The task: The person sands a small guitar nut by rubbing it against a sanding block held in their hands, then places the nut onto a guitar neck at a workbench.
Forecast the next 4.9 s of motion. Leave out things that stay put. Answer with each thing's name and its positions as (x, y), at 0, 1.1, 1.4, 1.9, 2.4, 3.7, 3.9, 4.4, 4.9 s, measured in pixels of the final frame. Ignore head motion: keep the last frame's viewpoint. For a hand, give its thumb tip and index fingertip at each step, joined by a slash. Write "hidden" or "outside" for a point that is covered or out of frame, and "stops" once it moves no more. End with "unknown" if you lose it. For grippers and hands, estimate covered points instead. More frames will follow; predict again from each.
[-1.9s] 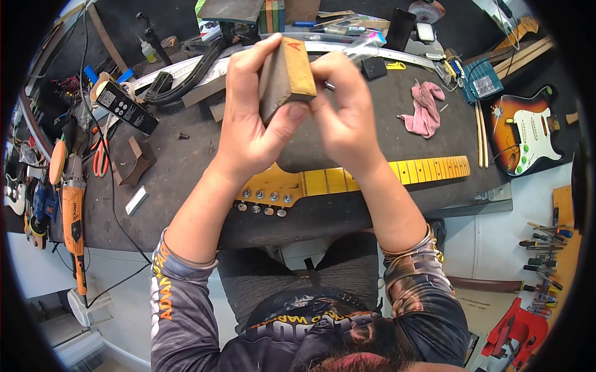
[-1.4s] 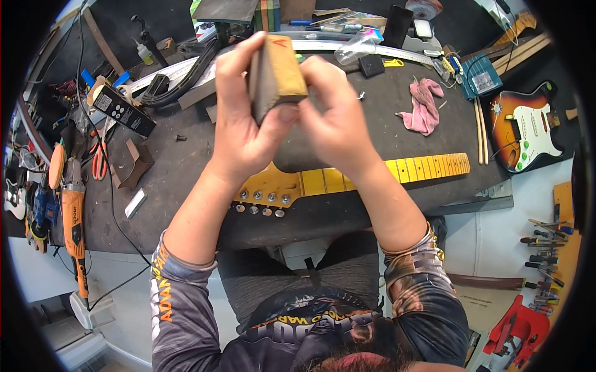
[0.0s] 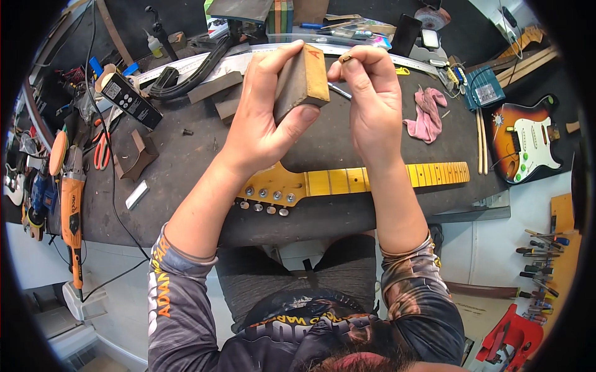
wooden sanding block: (302, 80) (285, 76) (293, 77) (286, 76) (286, 78) (288, 78) (300, 79) (295, 80) (296, 87)
small guitar nut: (346, 59) hidden hidden hidden hidden hidden (352, 56) (326, 68) (326, 68)
left hand: (316, 108)/(294, 42) (310, 108)/(278, 36) (313, 108)/(281, 36) (315, 113)/(274, 36) (311, 111)/(267, 37) (310, 111)/(281, 37) (319, 112)/(295, 42) (285, 97)/(298, 41) (278, 88)/(301, 48)
right hand: (343, 64)/(341, 58) (302, 92)/(303, 86) (303, 85)/(300, 81) (291, 98)/(294, 91) (294, 103)/(301, 95) (309, 85)/(307, 77) (357, 61)/(355, 52) (335, 69)/(328, 62) (329, 69)/(328, 61)

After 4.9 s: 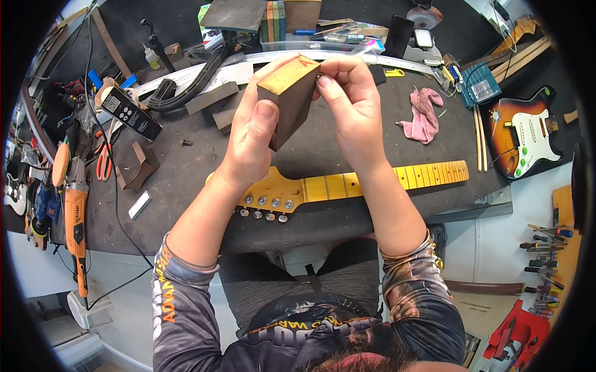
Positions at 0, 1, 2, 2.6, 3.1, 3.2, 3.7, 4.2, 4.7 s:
wooden sanding block: (291, 97) (276, 85) (275, 87) (274, 87) (269, 88) (273, 86) (265, 85) (272, 87) (267, 87)
small guitar nut: (319, 75) (299, 85) (302, 85) (301, 87) hidden hidden hidden hidden hidden
left hand: (271, 99)/(294, 57) (265, 69)/(256, 35) (293, 83)/(261, 43) (293, 84)/(256, 44) (289, 81)/(252, 44) (290, 81)/(253, 44) (280, 76)/(247, 43) (287, 80)/(256, 44) (277, 73)/(255, 45)
right hand: (322, 76)/(322, 68) (300, 90)/(293, 81) (308, 85)/(305, 80) (305, 88)/(305, 83) (295, 94)/(296, 90) (299, 92)/(299, 88) (292, 96)/(292, 93) (296, 92)/(295, 89) (297, 93)/(294, 89)

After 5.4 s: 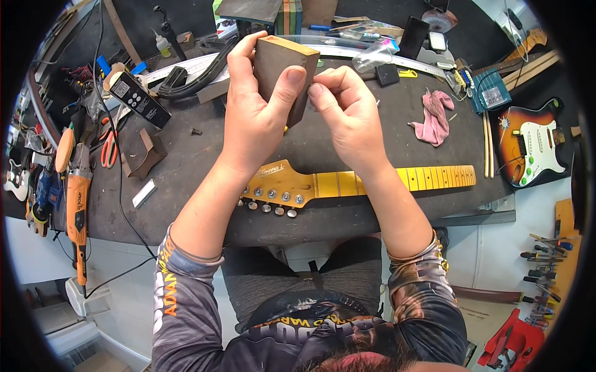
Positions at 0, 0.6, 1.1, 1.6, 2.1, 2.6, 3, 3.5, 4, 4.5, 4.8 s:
wooden sanding block: (286, 77) (282, 77) (293, 80) (293, 80) (288, 79) (280, 76) (273, 80) (275, 79) (283, 78) (274, 72) (264, 74)
left hand: (307, 71)/(269, 34) (301, 68)/(267, 32) (308, 72)/(272, 36) (302, 67)/(274, 35) (301, 70)/(269, 34) (298, 66)/(266, 33) (268, 60)/(259, 35) (274, 64)/(264, 31) (296, 67)/(276, 33) (289, 59)/(253, 29) (252, 44)/(249, 27)
right hand: (316, 83)/(314, 80) (314, 85)/(312, 80) (322, 80)/(319, 77) (315, 85)/(317, 82) (315, 84)/(314, 82) (310, 88)/(310, 85) (298, 89)/(302, 87) (299, 89)/(303, 88) (307, 91)/(308, 90) (303, 91)/(304, 91) (332, 80)/(316, 79)

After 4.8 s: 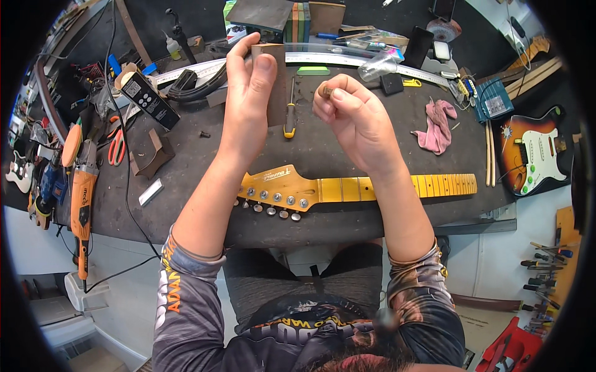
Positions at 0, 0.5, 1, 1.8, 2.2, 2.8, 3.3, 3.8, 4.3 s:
wooden sanding block: (273, 82) (298, 103) (293, 107) (284, 105) (283, 102) (284, 101) (292, 100) (277, 92) (287, 99)
small guitar nut: (326, 91) (324, 92) (320, 96) (310, 93) (310, 90) (311, 87) (316, 86) (305, 74) (315, 90)
left hand: (262, 53)/(260, 36) (310, 104)/(303, 76) (312, 104)/(312, 92) (304, 99)/(303, 89) (303, 98)/(302, 87) (302, 95)/(300, 86) (314, 93)/(311, 86) (298, 80)/(294, 71) (305, 96)/(307, 87)
right hand: (337, 89)/(322, 88) (335, 85)/(324, 85) (328, 92)/(325, 100) (400, 47)/(396, 43) (408, 47)/(410, 44) outside outside (312, 70)/(308, 75) (320, 85)/(318, 89)

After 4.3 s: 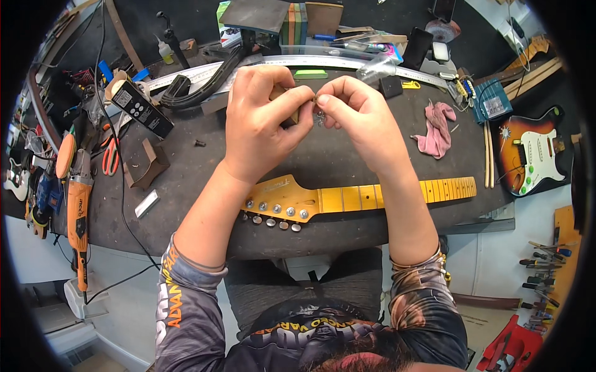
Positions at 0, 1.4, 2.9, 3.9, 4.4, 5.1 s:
wooden sanding block: (287, 109) (287, 110) (283, 107) (296, 117) (291, 113) (294, 118)
left hand: (305, 105)/(307, 96) (305, 100)/(308, 92) (304, 97)/(299, 87) (310, 98)/(306, 79) (306, 91)/(299, 75) (307, 93)/(302, 77)

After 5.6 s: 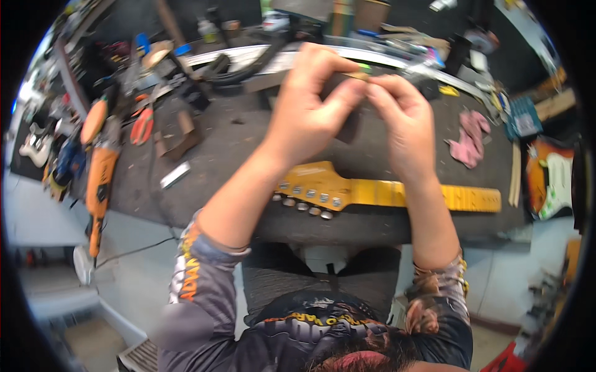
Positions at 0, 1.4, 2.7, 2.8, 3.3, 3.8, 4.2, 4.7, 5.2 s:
wooden sanding block: (345, 102) (357, 107) (359, 106) (361, 108) (361, 111) (352, 111) (347, 106) (348, 109) (351, 105)
left hand: (359, 84)/(351, 70) (369, 88)/(361, 72) (373, 92)/(367, 74) (374, 92)/(366, 73) (376, 92)/(368, 76) (369, 94)/(364, 84) (364, 95)/(358, 86) (368, 98)/(363, 87) (367, 85)/(362, 72)
right hand: (372, 87)/(365, 82) (384, 92)/(380, 93) (388, 90)/(382, 88) (389, 89)/(382, 87) (390, 89)/(385, 88) (382, 93)/(381, 98) (375, 101)/(376, 108) (379, 97)/(381, 103) (382, 93)/(380, 96)

